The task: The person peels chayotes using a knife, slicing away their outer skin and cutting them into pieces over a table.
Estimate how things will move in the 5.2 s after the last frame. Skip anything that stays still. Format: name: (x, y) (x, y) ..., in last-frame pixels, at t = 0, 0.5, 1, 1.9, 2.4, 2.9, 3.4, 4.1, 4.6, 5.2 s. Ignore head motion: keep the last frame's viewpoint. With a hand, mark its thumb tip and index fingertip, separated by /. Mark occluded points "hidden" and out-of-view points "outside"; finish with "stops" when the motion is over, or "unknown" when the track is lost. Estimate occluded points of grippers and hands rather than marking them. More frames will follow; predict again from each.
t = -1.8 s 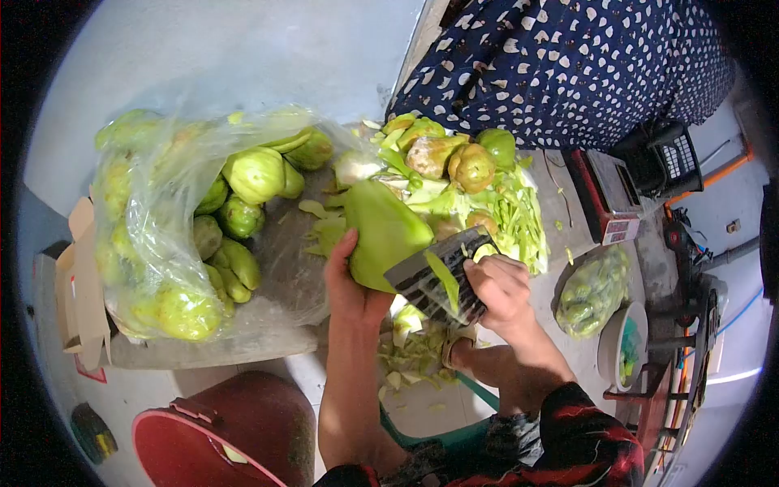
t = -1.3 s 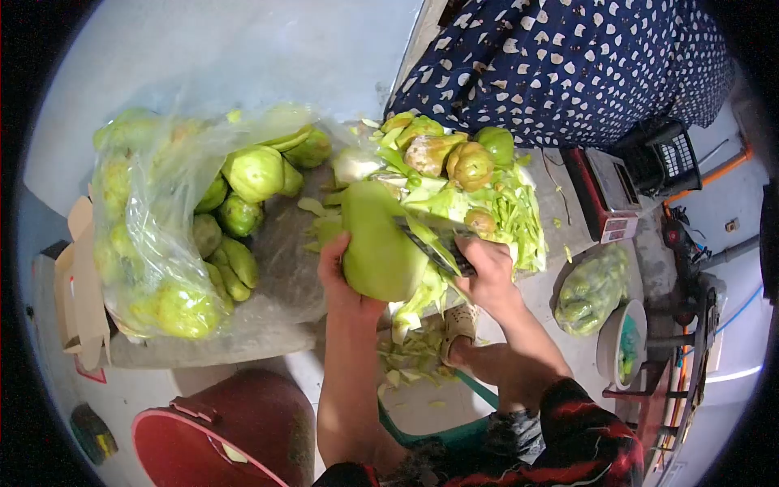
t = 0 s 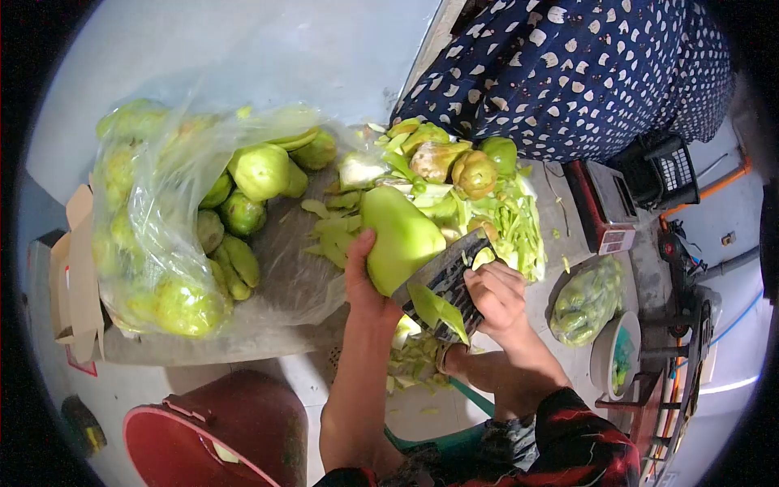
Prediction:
large pale green chayote: (398, 240) (400, 256) (427, 268) (389, 245) (386, 250) (403, 255) (404, 256) (430, 271) (401, 252) (399, 260)
dark striped cleaver knife: (448, 287) (451, 289) (460, 223) (437, 285) (440, 255) (449, 287) (452, 291) (460, 226) (445, 304) (441, 241)
left hand: (364, 232)/(391, 211) (357, 241)/(398, 213) (396, 256)/(434, 232) (339, 236)/(383, 212) (329, 244)/(381, 211) (353, 243)/(393, 218) (353, 244)/(400, 217) (397, 264)/(429, 234) (342, 243)/(403, 212) (344, 251)/(393, 213)
right hand: (463, 276)/(480, 294) (461, 291)/(471, 277) (470, 252)/(481, 249) (451, 289)/(466, 292) (455, 284)/(465, 263) (463, 300)/(472, 276) (471, 301)/(474, 287) (476, 254)/(478, 245) (471, 314)/(472, 291) (457, 280)/(468, 261)

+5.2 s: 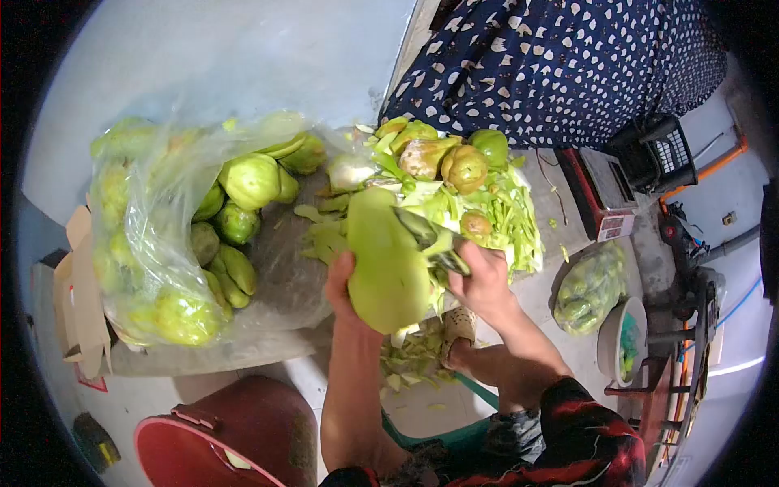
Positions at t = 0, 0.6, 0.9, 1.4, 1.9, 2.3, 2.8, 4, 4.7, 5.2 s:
large pale green chayote: (387, 261) (403, 263) (390, 253) (365, 241) (368, 246) (358, 244) (356, 249) (386, 272) (372, 263) (385, 270)
dark striped cleaver knife: (431, 239) (438, 235) (456, 206) (422, 288) (411, 288) (420, 266) (418, 273) (426, 246) (419, 281) (423, 245)
left hand: (332, 255)/(379, 215) (343, 257)/(397, 223) (339, 235)/(383, 212) (319, 228)/(359, 206) (322, 238)/(356, 215) (313, 239)/(348, 211) (312, 231)/(347, 209) (354, 254)/(390, 224) (334, 242)/(372, 215) (348, 248)/(386, 218)
right hand: (449, 276)/(458, 257) (452, 262)/(460, 248) (469, 234)/(474, 234) (443, 275)/(456, 292) (435, 283)/(439, 288) (442, 289)/(442, 266) (442, 282)/(440, 265) (444, 273)/(449, 254) (435, 301)/(441, 271) (443, 264)/(446, 254)

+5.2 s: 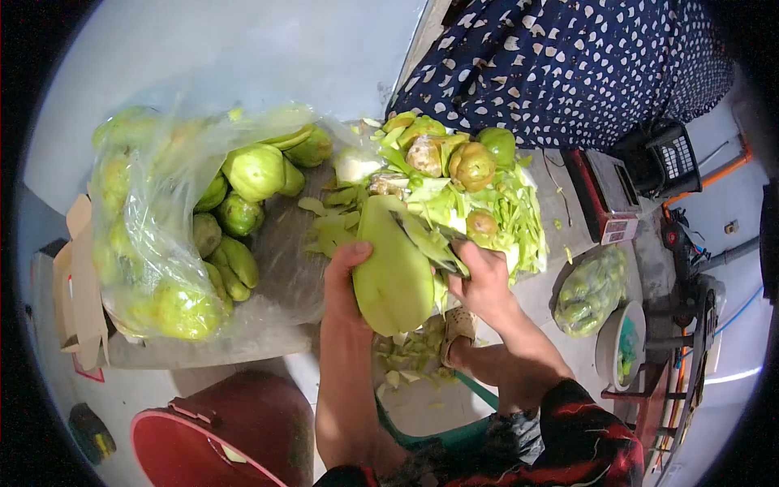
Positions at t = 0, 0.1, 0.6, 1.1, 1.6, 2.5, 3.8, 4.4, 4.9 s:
large pale green chayote: (392, 267) (393, 267) (365, 239) (373, 240) (376, 246) (402, 257) (383, 246) (396, 249) (407, 260)
dark striped cleaver knife: (430, 242) (433, 221) (430, 283) (430, 266) (434, 247) (456, 222) (438, 253) (439, 288) (447, 239)
left hand: (355, 243)/(394, 213) (362, 244)/(402, 214) (326, 218)/(358, 200) (344, 225)/(367, 209) (350, 231)/(373, 217) (376, 251)/(411, 218) (344, 237)/(380, 204) (365, 242)/(397, 212) (376, 259)/(415, 227)
right hand: (450, 262)/(453, 252) (453, 252)/(460, 249) (451, 286)/(453, 275) (451, 275)/(452, 263) (450, 280)/(456, 252) (471, 252)/(471, 233) (456, 275)/(461, 259) (464, 295)/(468, 281) (465, 262)/(472, 250)

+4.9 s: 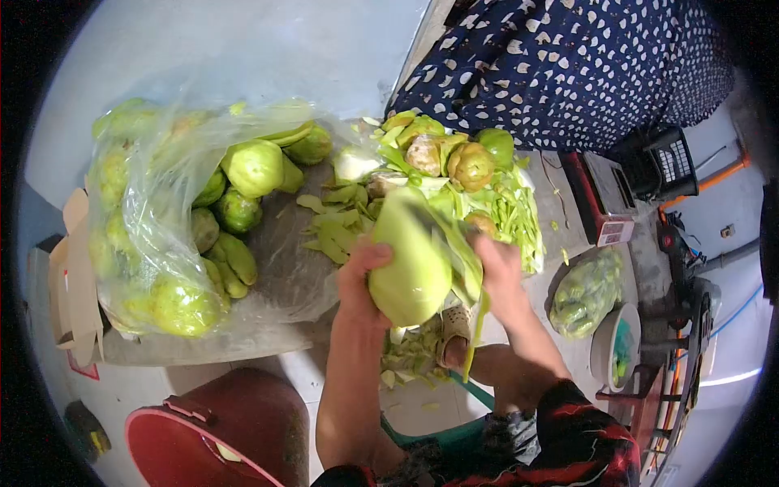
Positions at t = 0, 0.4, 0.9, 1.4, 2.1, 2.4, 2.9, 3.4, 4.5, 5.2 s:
large pale green chayote: (408, 258) (387, 238) (381, 234) (380, 237) (397, 254) (415, 261) (419, 262) (391, 233) (396, 246) (415, 255)
dark striped cleaver knife: (447, 237) (489, 206) (439, 263) (442, 256) (443, 248) (452, 219) (467, 210) (443, 278) (445, 277) (442, 236)
left hand: (377, 256)/(416, 225) (345, 234)/(383, 201) (345, 227)/(370, 207) (351, 234)/(376, 209) (382, 252)/(396, 213) (399, 260)/(415, 221) (397, 256)/(420, 222) (353, 219)/(380, 207) (380, 237)/(393, 202) (406, 250)/(409, 208)
right hand: (464, 261)/(471, 249) (480, 234)/(485, 243) (461, 275)/(467, 252) (468, 267)/(466, 250) (460, 275)/(469, 249) (474, 255)/(479, 238) (478, 239)/(486, 232) (462, 268)/(472, 275) (462, 282)/(473, 266) (463, 262)/(473, 245)

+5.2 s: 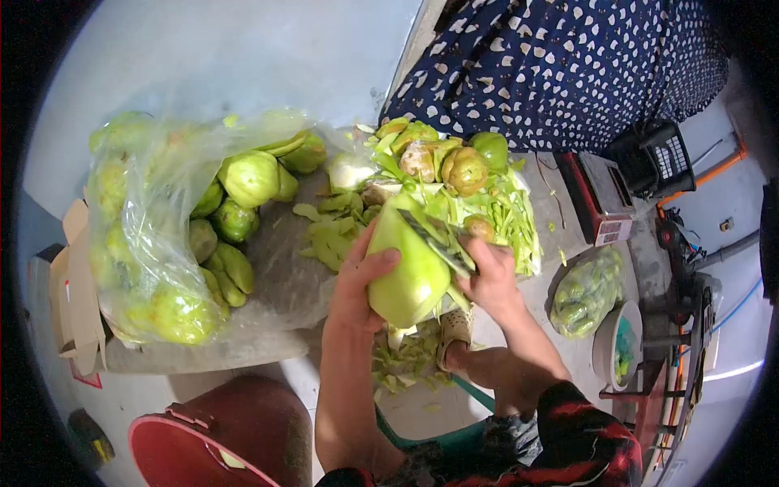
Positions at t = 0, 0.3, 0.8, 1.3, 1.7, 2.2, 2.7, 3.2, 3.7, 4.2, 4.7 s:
large pale green chayote: (408, 261) (403, 263) (377, 241) (383, 251) (389, 259) (397, 261) (398, 260) (405, 260) (372, 243) (370, 246) (368, 253)
dark striped cleaver knife: (436, 241) (439, 220) (433, 282) (439, 261) (434, 248) (436, 261) (446, 265) (451, 228) (450, 233) (424, 281) (416, 230)
left hand: (397, 256)/(402, 214) (389, 259)/(398, 219) (334, 228)/(366, 213) (344, 235)/(371, 215) (357, 249)/(381, 218) (371, 249)/(389, 215) (371, 252)/(392, 216) (381, 251)/(413, 224) (317, 228)/(354, 208) (323, 228)/(364, 209) (320, 230)/(366, 211)
right hand: (457, 267)/(467, 250) (457, 252)/(465, 244) (449, 274)/(463, 280) (440, 284)/(457, 255) (447, 275)/(457, 253) (439, 283)/(458, 259) (451, 282)/(464, 264) (462, 255)/(467, 250) (449, 258)/(466, 263) (437, 287)/(445, 274) (444, 271)/(450, 253)

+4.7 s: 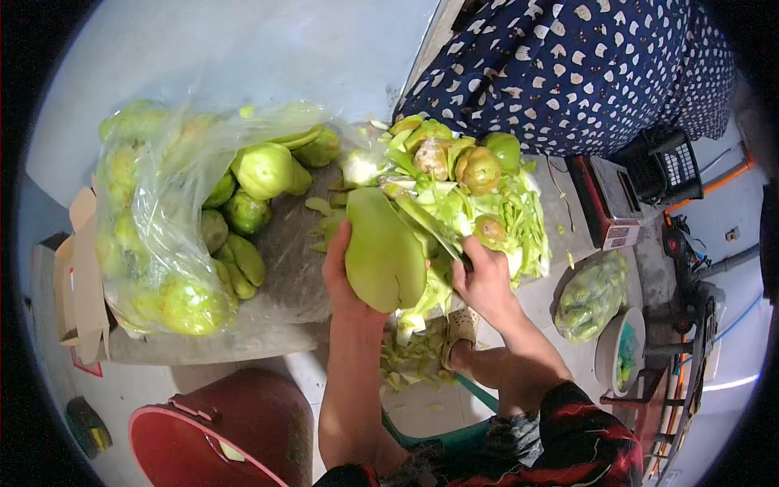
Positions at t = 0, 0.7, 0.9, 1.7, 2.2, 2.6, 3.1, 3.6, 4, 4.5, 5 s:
large pale green chayote: (383, 250) (392, 258) (412, 270) (377, 248) (371, 248) (387, 252) (392, 250) (388, 253) (389, 253) (382, 257) (384, 260)
dark striped cleaver knife: (430, 228) (437, 249) (450, 255) (428, 297) (431, 258) (434, 261) (438, 304) (435, 313) (438, 290) (440, 271) (436, 260)
left hand: (336, 224)/(382, 207) (344, 231)/(389, 212) (370, 236)/(401, 221) (330, 223)/(370, 211) (322, 226)/(357, 207) (335, 224)/(378, 202) (348, 223)/(389, 204) (344, 223)/(397, 203) (352, 225)/(396, 207) (332, 227)/(382, 206) (337, 232)/(380, 209)
right hand: (456, 270)/(463, 252) (460, 279)/(464, 261) (460, 273)/(471, 264) (447, 278)/(462, 293) (440, 280)/(449, 254) (448, 279)/(455, 261) (457, 291)/(462, 288) (455, 295)/(469, 305) (459, 291)/(464, 284) (452, 291)/(461, 266) (448, 292)/(457, 259)

